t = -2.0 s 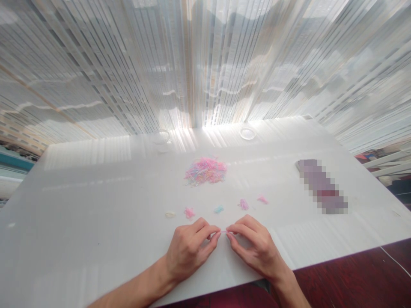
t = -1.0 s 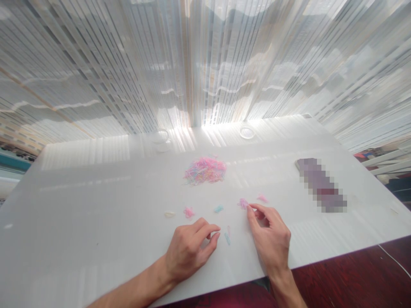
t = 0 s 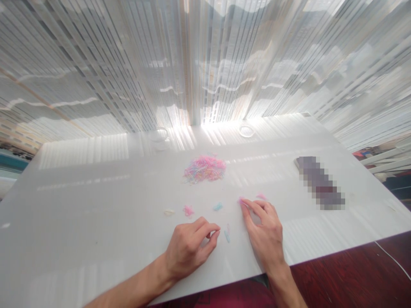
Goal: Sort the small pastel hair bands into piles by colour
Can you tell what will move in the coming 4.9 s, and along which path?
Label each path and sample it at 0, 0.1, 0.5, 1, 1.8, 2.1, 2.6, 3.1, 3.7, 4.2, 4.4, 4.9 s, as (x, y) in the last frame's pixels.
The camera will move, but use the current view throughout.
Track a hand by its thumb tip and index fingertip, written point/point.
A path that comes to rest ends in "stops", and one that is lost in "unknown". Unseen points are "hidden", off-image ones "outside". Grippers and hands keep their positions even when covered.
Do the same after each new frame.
right hand: (245, 206)/(241, 200) (245, 206)/(241, 200) (245, 207)/(244, 205) (244, 210)/(238, 204) (245, 214)/(238, 212) (229, 235)/(226, 227) (233, 231)/(231, 226) (233, 231)/(231, 235) (232, 234)/(230, 238) (231, 233)/(228, 233) stops

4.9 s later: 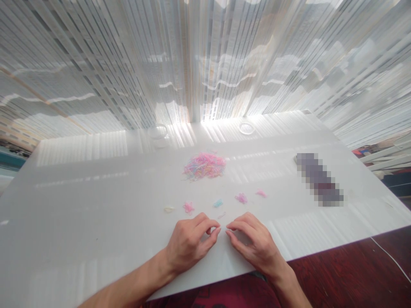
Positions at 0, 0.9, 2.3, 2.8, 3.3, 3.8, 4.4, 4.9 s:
light blue hair band: (223, 229) (223, 232) (218, 204) hidden hidden hidden hidden hidden
pale pinkish-purple hair band: (221, 216) (221, 216) (221, 216) (221, 217) (223, 224) stops
right hand: (232, 230)/(228, 230) (230, 231)/(229, 234) (224, 207)/(221, 207) (229, 215)/(225, 213) (231, 225)/(226, 227) (231, 228)/(226, 230) (228, 229)/(224, 228) (230, 228)/(228, 230)

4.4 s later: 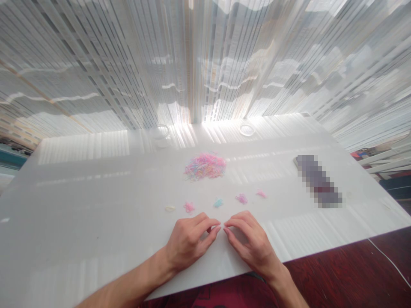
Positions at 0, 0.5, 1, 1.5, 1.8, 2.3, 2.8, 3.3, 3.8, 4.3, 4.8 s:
pale pinkish-purple hair band: (222, 226) (224, 226) (224, 225) (225, 225) (226, 224) (227, 224) (254, 201) (263, 196) (221, 206) (195, 207) (248, 200)
left hand: (217, 228)/(220, 225) (216, 227)/(220, 227) (216, 227)/(221, 227) (216, 227)/(221, 225) (217, 227)/(222, 225) (217, 227)/(222, 225) (214, 226)/(220, 221) (215, 225)/(220, 223) (225, 254)/(225, 256) (227, 263)/(221, 268) (225, 257)/(222, 260)
right hand: (229, 229)/(224, 228) (231, 228)/(229, 229) (230, 230)/(229, 227) (230, 230)/(229, 229) (233, 228)/(232, 229) (235, 227)/(232, 229) (258, 204)/(256, 202) (265, 197)/(264, 198) (228, 208)/(223, 210) (201, 208)/(197, 212) (252, 201)/(250, 201)

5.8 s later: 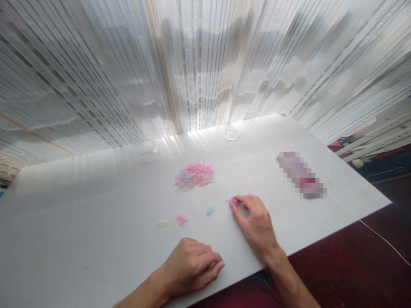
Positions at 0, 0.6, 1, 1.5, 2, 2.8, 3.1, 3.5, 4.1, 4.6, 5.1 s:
left hand: (219, 261)/(219, 267) (222, 260)/(223, 264) (194, 202)/(200, 197) (198, 174)/(201, 169) (193, 167)/(197, 170) (190, 166)/(192, 168) (186, 165)/(189, 168) (187, 167)/(192, 170) (187, 166)/(190, 170) (189, 171)/(194, 173) (189, 171)/(191, 174)
right hand: (233, 203)/(232, 200) (238, 207)/(235, 203) (240, 207)/(236, 206) (241, 189)/(236, 193) (222, 169)/(219, 173) (222, 174)/(218, 177) (223, 172)/(218, 174) (226, 168)/(221, 171) (227, 171)/(223, 172) stops

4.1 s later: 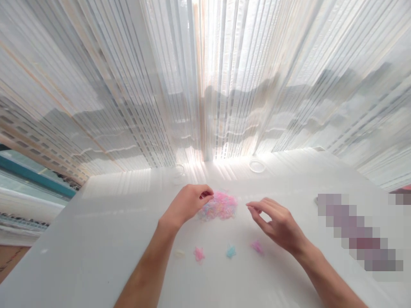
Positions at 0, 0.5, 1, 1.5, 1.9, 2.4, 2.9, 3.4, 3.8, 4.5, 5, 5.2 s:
small bunch of pink and lilac hair bands: hidden hidden (214, 200) (217, 198) (229, 225) (224, 307) outside (224, 304) stops
left hand: (212, 197)/(214, 202) (213, 203)/(218, 206) (212, 203)/(214, 206) (215, 200)/(218, 203) (224, 233)/(228, 230) outside/(222, 299) outside/(225, 302) (220, 307)/(223, 298) (218, 306)/(219, 296) (218, 307)/(219, 295) (217, 307)/(221, 302) outside/(221, 302)
right hand: (253, 210)/(248, 211) (253, 209)/(248, 210) (253, 212)/(247, 212) (252, 214)/(245, 215) (245, 223)/(239, 225) outside/(225, 298) outside outside (234, 307)/outside (233, 302)/(234, 306) (236, 307)/outside (239, 307)/(234, 306)

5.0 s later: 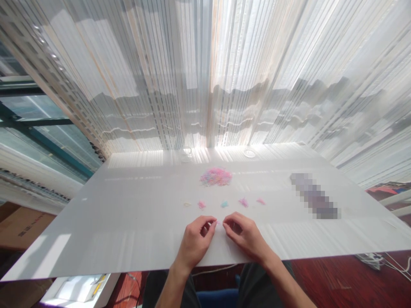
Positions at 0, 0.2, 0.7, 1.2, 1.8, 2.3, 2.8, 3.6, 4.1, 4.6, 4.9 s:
right hand: (226, 225)/(224, 228) (228, 226)/(225, 227) (229, 223)/(226, 224) (228, 224)/(225, 223) (228, 226)/(225, 228) (231, 223)/(229, 226) (233, 221)/(232, 225) (231, 222)/(228, 223) stops

